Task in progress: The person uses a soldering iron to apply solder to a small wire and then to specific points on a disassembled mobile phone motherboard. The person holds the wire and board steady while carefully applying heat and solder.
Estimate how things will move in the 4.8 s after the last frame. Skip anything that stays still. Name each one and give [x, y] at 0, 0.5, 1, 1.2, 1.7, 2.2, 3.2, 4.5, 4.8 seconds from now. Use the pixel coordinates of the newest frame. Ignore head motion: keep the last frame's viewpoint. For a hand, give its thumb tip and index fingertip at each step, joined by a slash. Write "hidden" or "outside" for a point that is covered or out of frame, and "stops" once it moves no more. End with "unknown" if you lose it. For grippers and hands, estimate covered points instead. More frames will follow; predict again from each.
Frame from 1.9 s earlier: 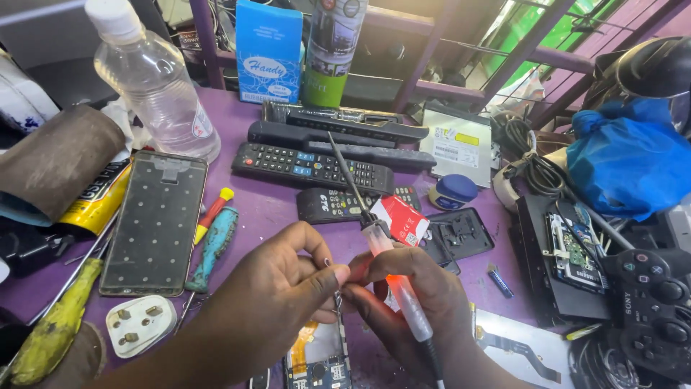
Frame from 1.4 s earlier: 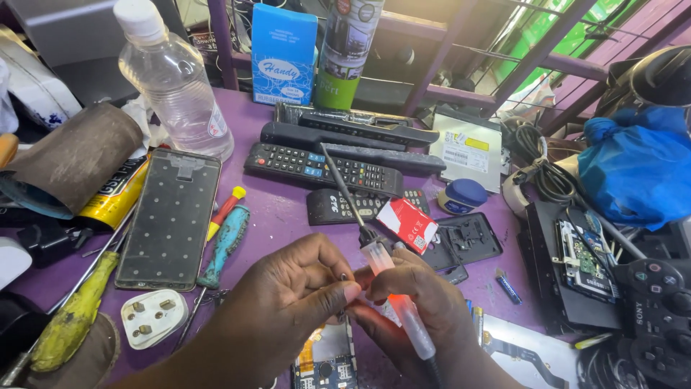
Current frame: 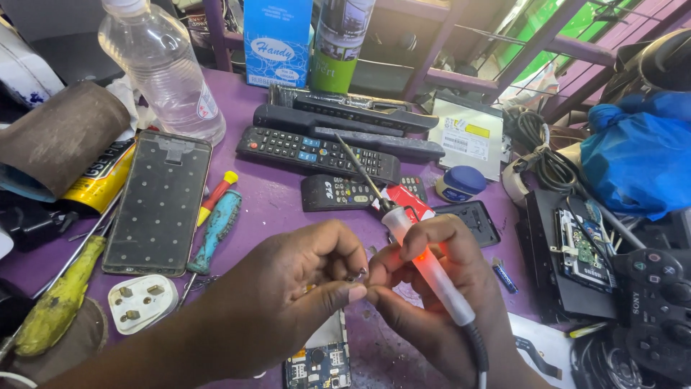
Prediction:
soldering iron with glowing translucent handle: [396, 221] [443, 239] [439, 251] [447, 257] [459, 275] [447, 260] [440, 269] [443, 273] [443, 264]
twisted piece of solder wire: [360, 276] [309, 232] [308, 233] [310, 236] [313, 231] [309, 227] stops
left hand: [362, 289]/[361, 285] [321, 250]/[309, 242] [317, 253]/[307, 245] [316, 258]/[309, 246] [317, 249]/[314, 240] [316, 243]/[311, 235] [316, 244]/[311, 242] [317, 241]/[312, 239] [316, 241]/[311, 236]
right hand: [369, 295]/[409, 259] [500, 264]/[441, 246] [456, 281]/[455, 247] [475, 261]/[464, 259] [477, 260]/[461, 268] [476, 258]/[457, 252] [457, 264]/[450, 264] [456, 268]/[452, 269] [457, 261]/[448, 260]

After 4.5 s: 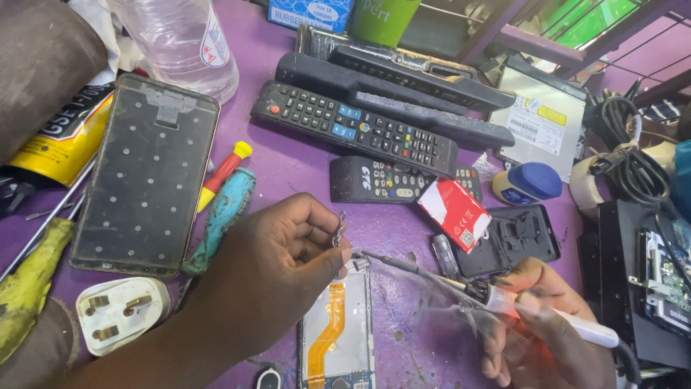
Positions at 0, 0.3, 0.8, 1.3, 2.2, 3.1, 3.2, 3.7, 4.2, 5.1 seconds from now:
soldering iron with glowing translucent handle: [498, 299] [509, 298] [512, 305] [513, 305] [513, 305] [511, 306] [511, 306] [517, 304] [513, 307] [545, 309]
twisted piece of solder wire: [339, 229] [339, 228] [351, 242] [359, 246] [360, 246] [362, 245] [362, 246] [362, 241] [363, 246] [343, 219]
left hand: [349, 250]/[343, 247] [348, 251]/[341, 241] [349, 269]/[352, 247] [355, 270]/[360, 254] [356, 272]/[360, 254] [354, 271]/[362, 251] [357, 271]/[362, 251] [359, 266]/[362, 246] [356, 271]/[364, 248] [342, 240]/[354, 223]
right hand: [519, 298]/[509, 295] [534, 301]/[514, 291] [536, 309]/[522, 299] [539, 307]/[527, 298] [540, 307]/[526, 300] [537, 308]/[525, 299] [539, 306]/[527, 299] [545, 306]/[533, 297] [540, 311]/[530, 301] [574, 324]/[563, 303]

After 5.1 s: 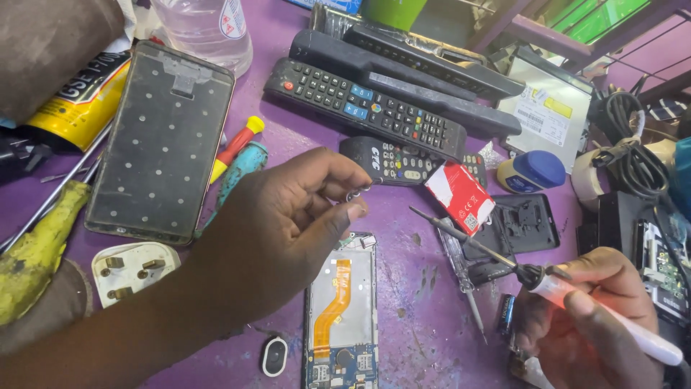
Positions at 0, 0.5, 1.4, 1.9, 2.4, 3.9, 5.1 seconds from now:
soldering iron with glowing translucent handle: [547, 285] [532, 268] [440, 216] [429, 208] [421, 198] [541, 230] [412, 197]
twisted piece of solder wire: [355, 193] [309, 201] [331, 179] stops
left hand: [355, 211]/[367, 196] [303, 210]/[312, 210] [330, 250]/[343, 246] [330, 246]/[348, 242] [334, 243]/[346, 245] [330, 241]/[346, 239] [341, 244]/[351, 241]
right hand: [575, 299]/[565, 280] [518, 303]/[515, 299] [399, 274]/[407, 250] [378, 251]/[393, 235] [368, 248]/[384, 228] [560, 295]/[567, 218] [383, 240]/[387, 226]

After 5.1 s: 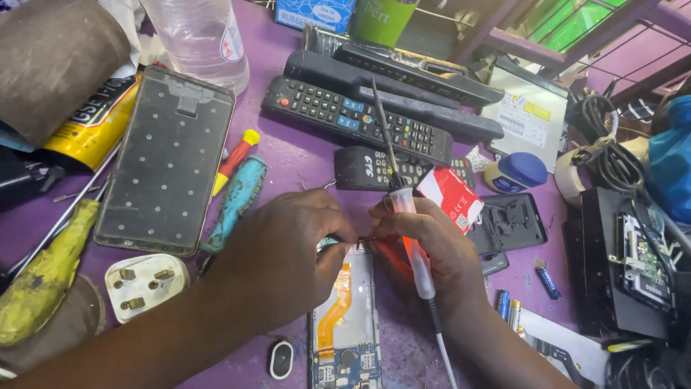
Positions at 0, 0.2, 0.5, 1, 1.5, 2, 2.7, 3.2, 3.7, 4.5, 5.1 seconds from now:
soldering iron with glowing translucent handle: [402, 200] [407, 200] [393, 205] [404, 209] [428, 205] [564, 274] [602, 357] [591, 347] [589, 358] [587, 378] [587, 373]
disassembled phone with orange flex cable: [344, 313] [344, 314] [343, 313] [342, 307] [351, 282] [350, 264] [336, 260] stops
left hand: [337, 248]/[346, 245] [324, 245]/[348, 244] [328, 273]/[322, 244] [375, 315]/[375, 315] [362, 328]/[360, 332] [321, 295]/[355, 286] [359, 320]/[370, 314] [359, 320]/[366, 314] [363, 305]/[375, 304] [366, 314]/[379, 304] [362, 300]/[365, 309]
right hand: [376, 243]/[379, 228] [383, 246]/[384, 230] [366, 261]/[366, 231] [391, 264]/[382, 241] [419, 255]/[407, 236] [654, 238]/[604, 211] [619, 342]/[586, 371] [609, 338]/[562, 359] [594, 355]/[565, 353] [598, 364]/outside [594, 385]/[611, 388]

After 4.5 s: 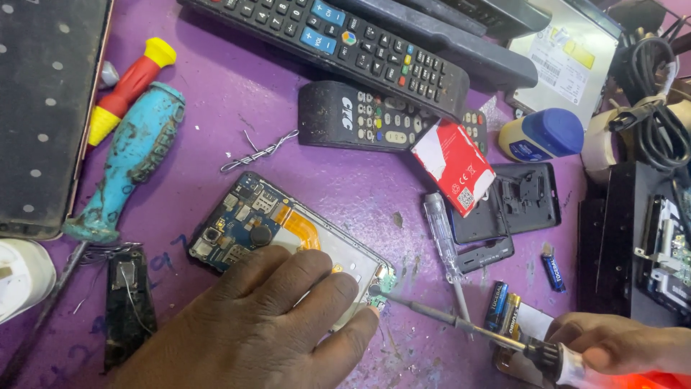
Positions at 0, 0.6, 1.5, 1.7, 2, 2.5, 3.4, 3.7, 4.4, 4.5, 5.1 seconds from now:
soldering iron with glowing translucent handle: [569, 367] [578, 373] [568, 369] [568, 369] [566, 369] [564, 371] [566, 374] [585, 373] [595, 369] [600, 367] [594, 339]
left hand: [331, 330]/[350, 315] [327, 309]/[330, 319] [318, 305]/[324, 320] [321, 305]/[326, 320] [322, 308]/[327, 317] [328, 309]/[332, 315] [325, 308]/[327, 320] [324, 314]/[326, 320] [328, 309]/[330, 321] [331, 315]/[334, 318] [339, 366]/[298, 364]
right hand: [587, 358]/[568, 376] outside/[601, 388] [601, 359]/[583, 374] [600, 360]/[577, 377] [594, 357]/[582, 379] [590, 359]/[605, 379] [590, 372]/[572, 383] [603, 388]/[593, 381] outside/[601, 372] [619, 364]/[582, 378] [619, 338]/[560, 369]

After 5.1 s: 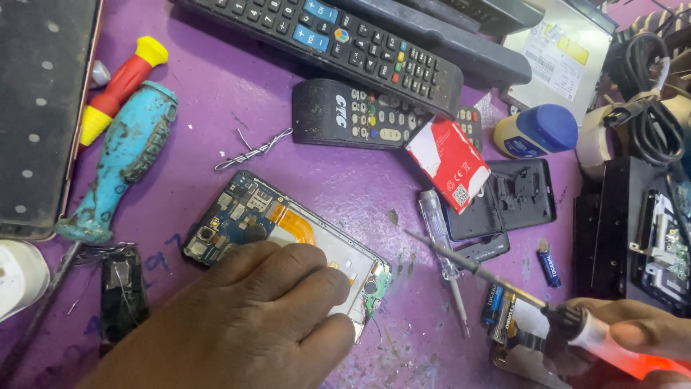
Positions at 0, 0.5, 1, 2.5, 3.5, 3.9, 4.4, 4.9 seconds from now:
soldering iron with glowing translucent handle: [589, 332] [535, 310] [493, 353] [485, 308] [479, 284] [462, 277] [471, 307] [440, 297]
disassembled phone with orange flex cable: [287, 247] [295, 253] [290, 259] [284, 266] [285, 259] [285, 259] [286, 261] [288, 255]
left hand: [336, 359]/[295, 358] [321, 356]/[325, 338] [340, 356]/[348, 346] [315, 377]/[325, 358] [307, 373]/[331, 353] [304, 371]/[324, 357] [306, 374]/[326, 365] [308, 376]/[326, 350]
right hand: [614, 330]/[556, 362] [467, 375]/[476, 371] outside [379, 351]/[431, 344] [392, 325]/[421, 322] [383, 325]/[412, 317] [380, 344]/[414, 341] [359, 342]/[377, 341]

